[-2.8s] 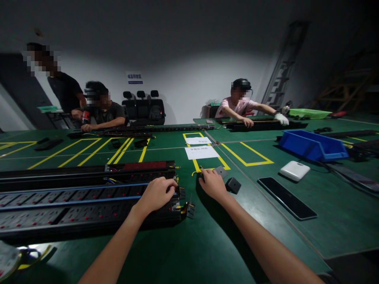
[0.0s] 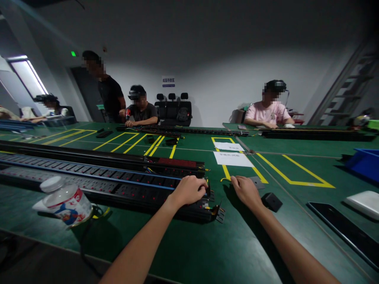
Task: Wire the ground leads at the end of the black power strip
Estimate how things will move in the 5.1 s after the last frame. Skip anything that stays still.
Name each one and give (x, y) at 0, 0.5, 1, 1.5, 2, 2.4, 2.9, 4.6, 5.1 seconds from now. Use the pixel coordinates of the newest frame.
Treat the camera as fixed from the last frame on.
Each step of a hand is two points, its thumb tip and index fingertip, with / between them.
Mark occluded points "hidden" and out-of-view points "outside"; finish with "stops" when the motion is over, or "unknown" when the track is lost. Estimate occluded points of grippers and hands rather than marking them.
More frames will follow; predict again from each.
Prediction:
right hand: (231, 177)/(232, 188) (232, 175)/(230, 184) (236, 176)/(232, 173) (231, 179)/(230, 176) (225, 180)/(225, 180) (228, 179)/(225, 178) (226, 180)/(222, 180) (224, 180)/(222, 181) unknown

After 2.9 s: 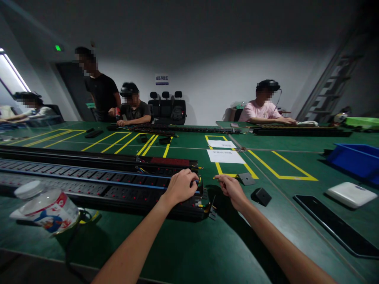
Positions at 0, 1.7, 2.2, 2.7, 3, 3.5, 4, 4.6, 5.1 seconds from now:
short yellow-green ground wire: (220, 177) (220, 178) (219, 177) (219, 177) (219, 174) (206, 170) (204, 173) stops

